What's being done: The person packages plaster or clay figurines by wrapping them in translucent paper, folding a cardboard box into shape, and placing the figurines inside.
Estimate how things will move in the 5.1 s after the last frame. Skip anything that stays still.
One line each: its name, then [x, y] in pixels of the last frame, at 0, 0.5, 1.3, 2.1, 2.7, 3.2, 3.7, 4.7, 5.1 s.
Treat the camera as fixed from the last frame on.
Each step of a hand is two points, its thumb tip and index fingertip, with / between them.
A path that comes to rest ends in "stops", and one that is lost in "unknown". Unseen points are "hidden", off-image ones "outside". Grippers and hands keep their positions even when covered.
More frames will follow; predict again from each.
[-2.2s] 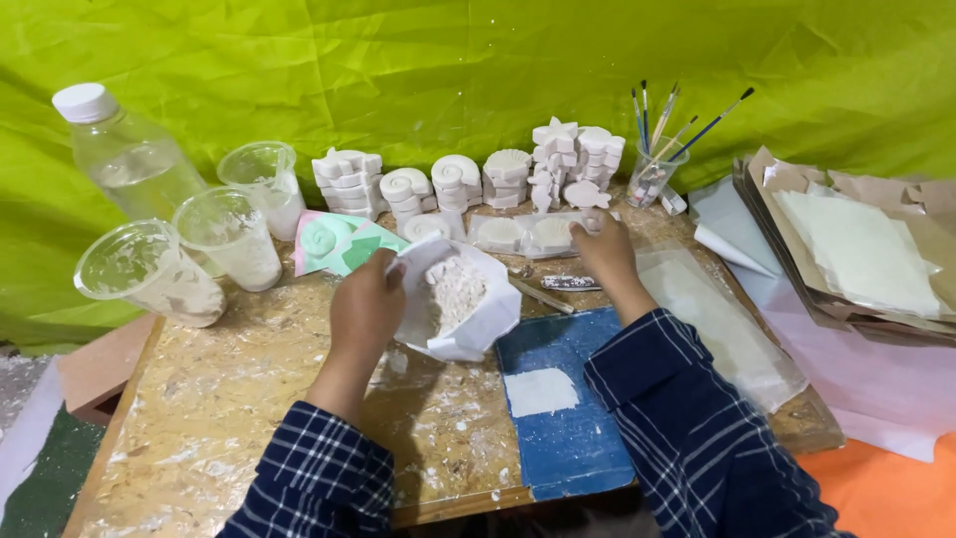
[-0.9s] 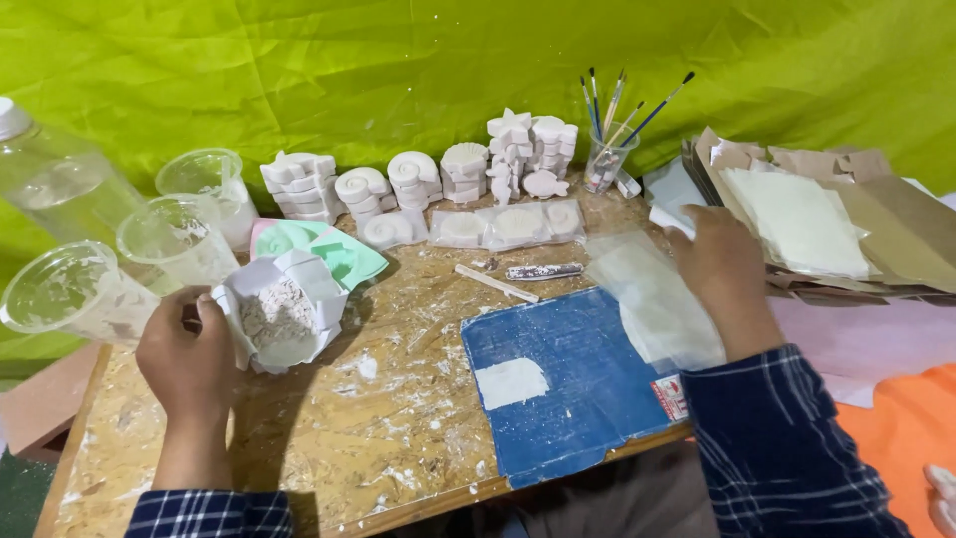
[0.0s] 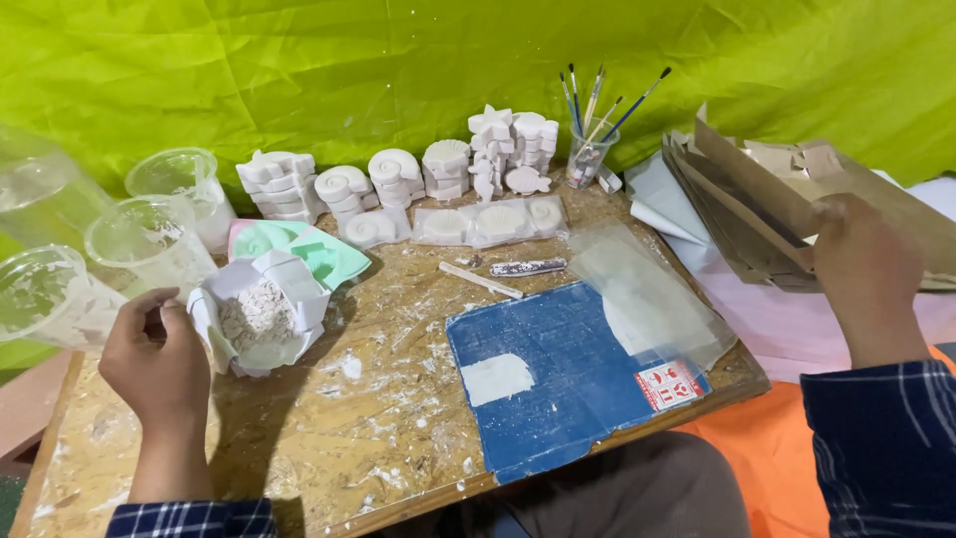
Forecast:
brown cardboard folding box: [814, 194] [802, 191] [851, 186] [856, 192] [813, 225] [511, 324] [478, 365] [469, 378] [447, 378]
bunch of translucent wrapping sheets: [792, 176] [793, 175] [795, 172] [819, 212] [798, 225] [529, 319] [472, 348] [506, 335] [627, 265]
left hand: [167, 306]/[177, 295] [221, 308]/[230, 294] [737, 289]/[772, 227] [725, 199]/[750, 220] [637, 286]/[641, 249] [386, 423]/[384, 368] [370, 449]/[372, 406] [367, 460]/[370, 446] [347, 466]/[354, 425]
right hand: [838, 214]/[816, 216] [860, 231]/[845, 198] [808, 208]/[790, 200] [786, 287]/[769, 241] outside [694, 364]/[680, 324] [485, 385]/[502, 306] [522, 364]/[502, 346] [644, 310]/[641, 283]

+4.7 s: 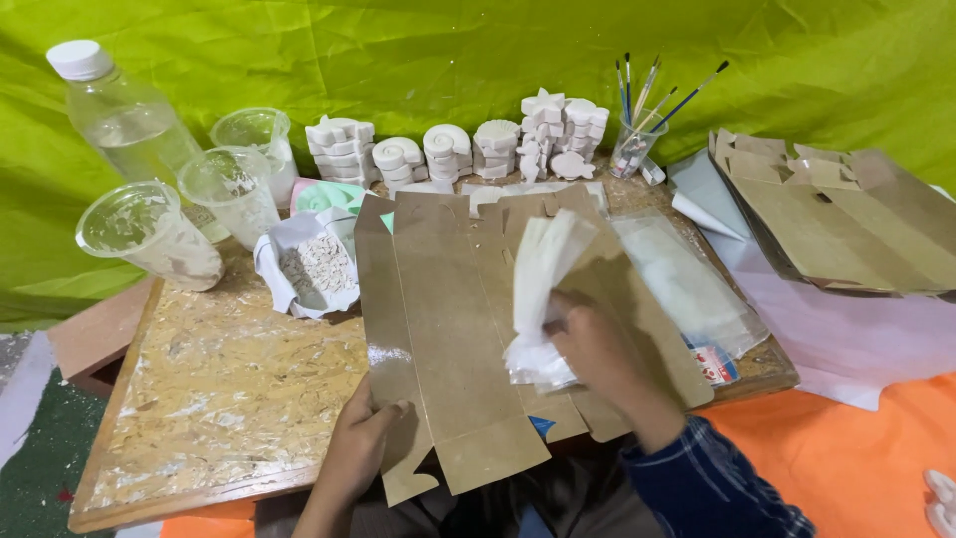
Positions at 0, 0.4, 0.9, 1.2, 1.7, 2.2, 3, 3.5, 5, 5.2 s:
brown cardboard folding box: [511, 329] [495, 324] [489, 320] [480, 271] [478, 269] [474, 272] [472, 263] [469, 266] [472, 271] [476, 273]
bunch of translucent wrapping sheets: [542, 302] [663, 253] [677, 272] stops
left hand: [404, 403]/[407, 391] [388, 403]/[395, 369] [370, 397]/[376, 362] [352, 349]/[346, 308] [344, 304]/[313, 265] [578, 388]/[584, 338] [560, 325]/[571, 301] [554, 326]/[555, 332] [552, 334]/[560, 330] [559, 338]/[568, 335]
right hand: [554, 332]/[535, 315] [675, 299]/[674, 274] [637, 337]/[640, 318] [646, 306]/[648, 292] [643, 282]/[631, 257] [636, 345]/[614, 335] [575, 328]/[570, 330] [607, 365]/[587, 346] [593, 359]/[586, 357] [593, 358]/[592, 361]

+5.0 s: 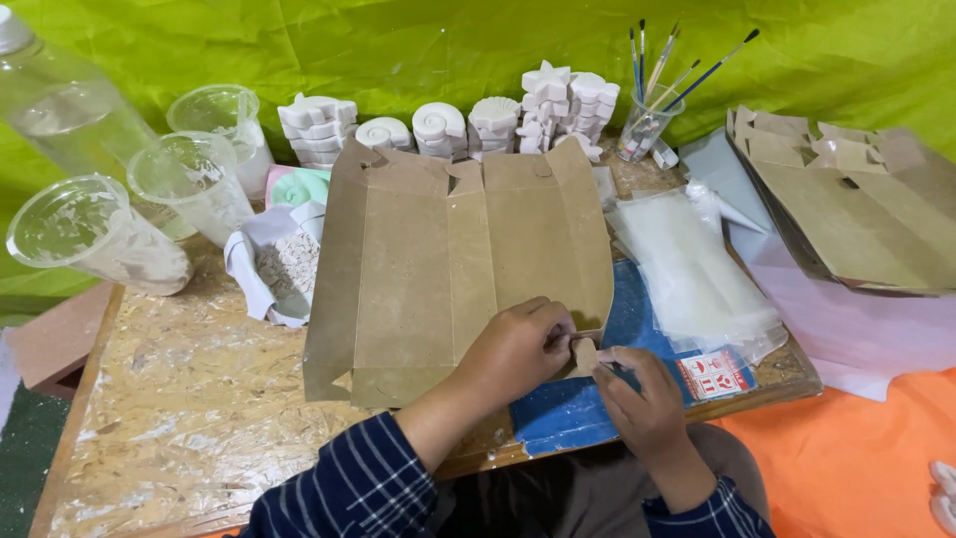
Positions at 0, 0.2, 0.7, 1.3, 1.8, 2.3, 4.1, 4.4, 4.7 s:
brown cardboard folding box: [469, 271] [473, 273] [473, 272] [473, 272] [473, 271] [471, 273] [581, 321] [595, 231] [571, 261]
left hand: [559, 342]/[567, 338] [566, 347]/[576, 343] [563, 345]/[576, 341] [572, 347]/[581, 347] [571, 356]/[580, 364] [579, 364]/[577, 360] outside/[468, 498] [532, 441]/[555, 389] [507, 410]/[494, 391]
right hand: [602, 366]/[596, 365] [603, 366]/[602, 370] [604, 360]/[589, 353] [603, 358]/[592, 351] [620, 356]/[603, 356] [598, 353]/[600, 337] [698, 296]/[686, 256] [665, 324]/[693, 277] [627, 366]/[621, 320]

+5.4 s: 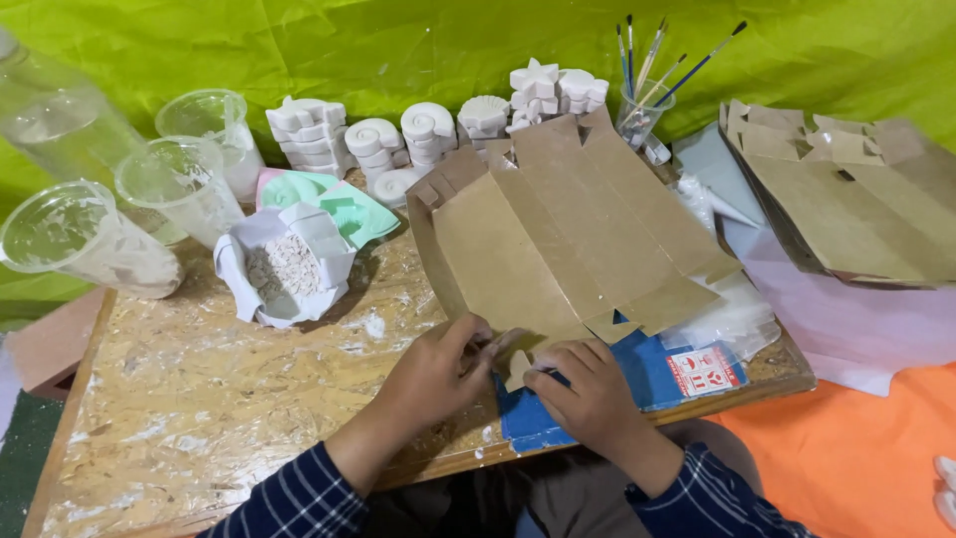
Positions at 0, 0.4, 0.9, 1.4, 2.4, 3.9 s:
brown cardboard folding box: [556, 239] [556, 237] [555, 235] [555, 236] [555, 241] [537, 253]
left hand: [491, 359]/[486, 342] [495, 353]/[503, 343] [493, 353]/[499, 350] [490, 359]/[500, 345] [502, 376]/[511, 357] [472, 374]/[467, 352]
right hand: [536, 369]/[529, 378] [545, 361]/[535, 363] [531, 360]/[527, 372] [535, 359]/[522, 357] [540, 357]/[527, 358] [602, 370]/[607, 344]

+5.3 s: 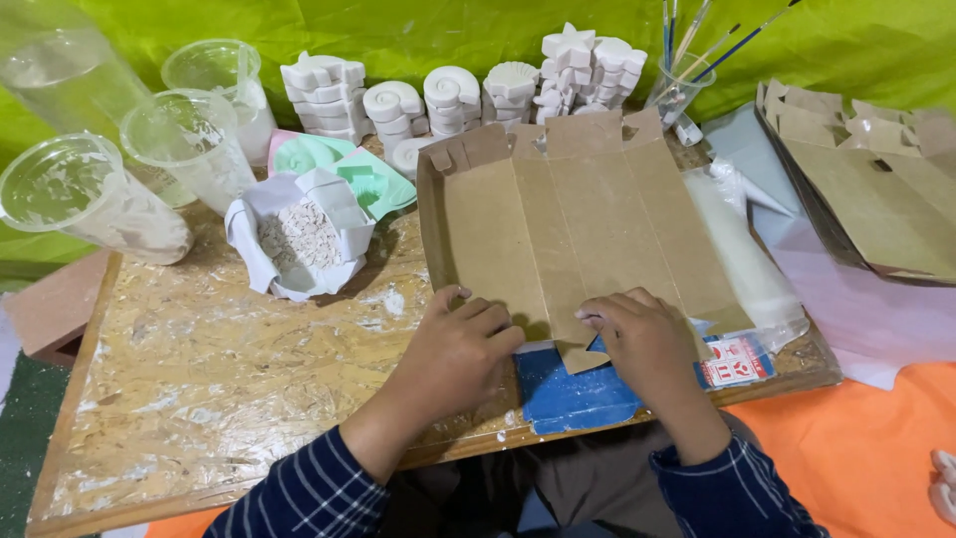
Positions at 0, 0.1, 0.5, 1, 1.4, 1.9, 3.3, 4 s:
brown cardboard folding box: [568, 239] [570, 239] [554, 244] [556, 243] [545, 233] [530, 230] [516, 230] [519, 231]
left hand: [499, 345]/[512, 345] [497, 344]/[508, 343] [471, 334]/[486, 328] [472, 315]/[478, 318] [469, 317]/[478, 319] [502, 332]/[491, 314] [619, 302]/[619, 301] [617, 322]/[613, 318]
right hand: [588, 317]/[579, 314] [596, 312]/[587, 311] [770, 243]/[766, 209] [687, 383]/[694, 347] [663, 318]/[672, 317] [623, 301]/[624, 298] [653, 306]/[668, 293] [651, 310]/[667, 311]

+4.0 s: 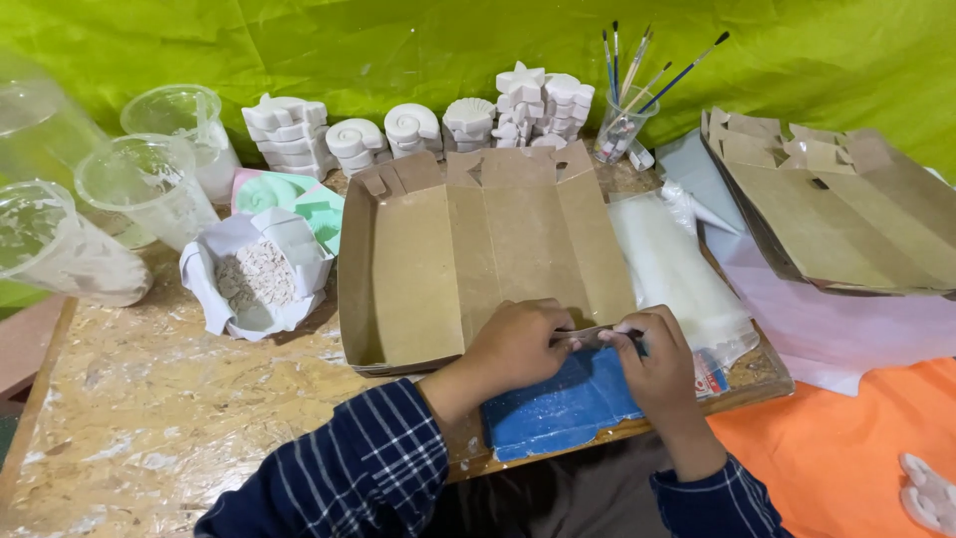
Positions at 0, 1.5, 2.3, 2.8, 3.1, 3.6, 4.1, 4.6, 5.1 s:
brown cardboard folding box: [476, 257] [480, 252] [485, 257] [487, 254] [489, 251] [492, 249] [495, 248] [491, 284] [500, 307]
left hand: [571, 342]/[569, 339] [491, 354]/[494, 342] [536, 357]/[534, 366] [535, 343]/[541, 344] [550, 344]/[544, 359] [534, 353]/[537, 338] [535, 352]/[534, 347] [518, 427]/[526, 417] [366, 409]/[405, 414]
right hand: [606, 328]/[621, 330] [600, 333]/[584, 324] [591, 332]/[579, 335] [599, 336]/[581, 334] [604, 334]/[579, 339] [601, 336]/[577, 337] [597, 338]/[575, 345] [693, 328]/[704, 286] [627, 301]/[630, 250]

